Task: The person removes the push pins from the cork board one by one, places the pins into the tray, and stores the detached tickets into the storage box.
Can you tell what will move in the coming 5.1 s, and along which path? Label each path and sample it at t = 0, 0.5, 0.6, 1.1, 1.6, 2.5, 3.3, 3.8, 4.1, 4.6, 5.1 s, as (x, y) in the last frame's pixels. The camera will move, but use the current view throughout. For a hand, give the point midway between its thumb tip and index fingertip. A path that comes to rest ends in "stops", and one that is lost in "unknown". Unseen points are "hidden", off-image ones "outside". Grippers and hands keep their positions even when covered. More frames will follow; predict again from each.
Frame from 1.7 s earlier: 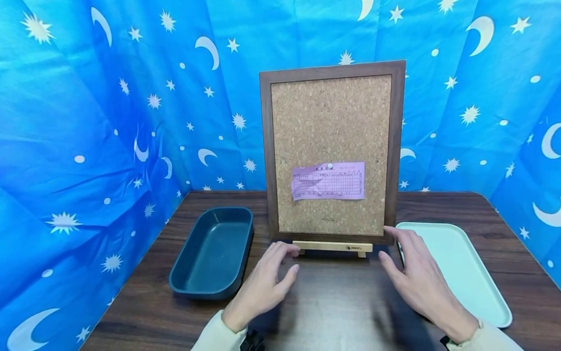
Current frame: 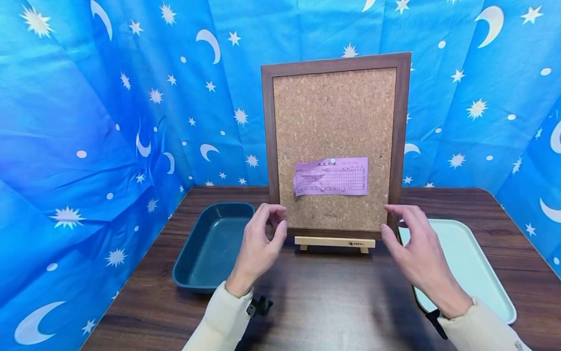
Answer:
left hand: (275, 215) (269, 208) (268, 207) (271, 199) (276, 192) (283, 183) stops
right hand: (369, 215) (368, 214) (366, 214) (364, 208) (356, 202) (339, 187) (322, 168) (318, 166) stops

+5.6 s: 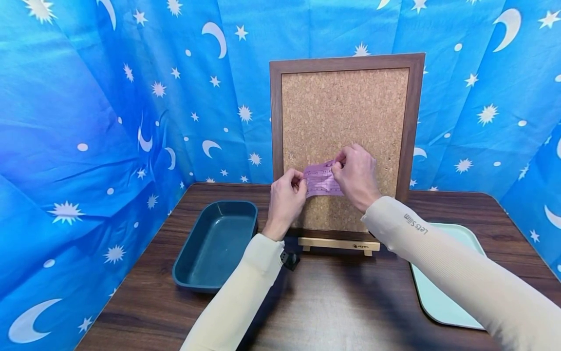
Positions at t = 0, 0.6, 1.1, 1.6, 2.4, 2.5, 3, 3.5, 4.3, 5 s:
pink paper ticket: (332, 180) (332, 180) (333, 181) (332, 182) (332, 181) (330, 181) (323, 179) (313, 178) (310, 178) (308, 180)
small white push pin: (335, 162) (335, 163) (335, 164) (335, 166) (339, 169) (340, 170) (348, 170) (356, 170) (362, 173) (372, 182)
left hand: (291, 180) (291, 180) (292, 180) (289, 179) (285, 179) (282, 179) (274, 179) (266, 179) (262, 181) (260, 184)
right hand: (325, 164) (326, 164) (326, 165) (326, 168) (328, 171) (329, 171) (337, 172) (346, 173) (350, 174) (361, 183)

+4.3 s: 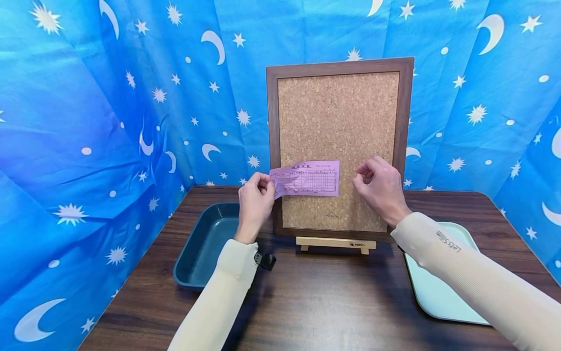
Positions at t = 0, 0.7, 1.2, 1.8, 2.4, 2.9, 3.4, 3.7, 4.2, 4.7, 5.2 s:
pink paper ticket: (306, 178) (304, 181) (304, 187) (316, 192) (322, 201) (323, 209) (317, 218) (316, 215) (311, 214) (308, 184) (295, 181)
small white push pin: (356, 174) (366, 182) (373, 195) (360, 210) (362, 222) (361, 230) (358, 234) (361, 236) (364, 235) (373, 231) (383, 225)
left hand: (260, 182) (258, 185) (258, 190) (267, 193) (268, 196) (272, 198) (272, 201) (271, 202) (267, 200) (260, 194) (252, 192)
right hand: (345, 174) (355, 183) (361, 196) (347, 206) (349, 219) (348, 228) (346, 234) (347, 236) (350, 236) (359, 232) (369, 227)

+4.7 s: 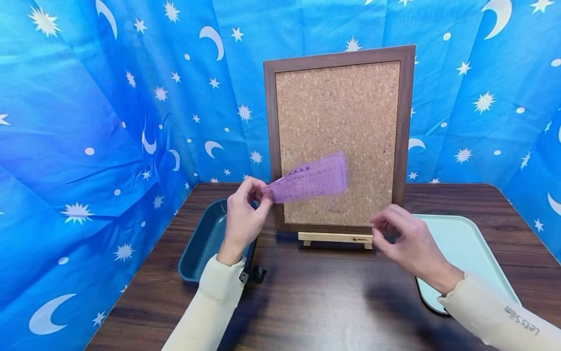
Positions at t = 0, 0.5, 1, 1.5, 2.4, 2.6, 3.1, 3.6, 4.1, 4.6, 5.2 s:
pink paper ticket: (307, 180) (294, 177) (295, 183) (285, 194) (257, 200) (245, 201) (226, 206) (215, 217) (219, 228) (220, 236) (223, 240)
small white push pin: (373, 226) (383, 220) (396, 208) (408, 215) (431, 218) (435, 220) (439, 224) (441, 227) (437, 230) (436, 234) (435, 249)
left hand: (259, 191) (251, 189) (250, 192) (241, 202) (215, 209) (205, 211) (187, 218) (182, 225) (183, 228) (190, 235) (196, 244)
right hand: (359, 227) (369, 222) (384, 212) (397, 218) (418, 220) (422, 222) (426, 227) (427, 230) (425, 233) (423, 237) (420, 250)

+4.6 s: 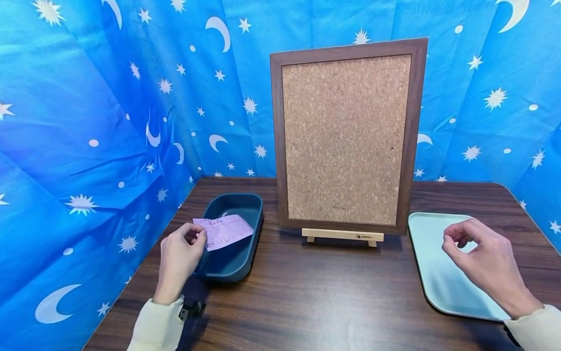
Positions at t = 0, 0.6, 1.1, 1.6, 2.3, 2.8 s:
pink paper ticket: (223, 231) (226, 235) (224, 236) (226, 238) (233, 238) (234, 237)
small white push pin: (444, 235) (442, 250) (444, 263) (443, 268) stops
left hand: (193, 230) (199, 238) (203, 246) (206, 253) (206, 250) (219, 234)
right hand: (430, 237) (426, 251) (428, 265) (428, 266) (428, 267) (426, 247)

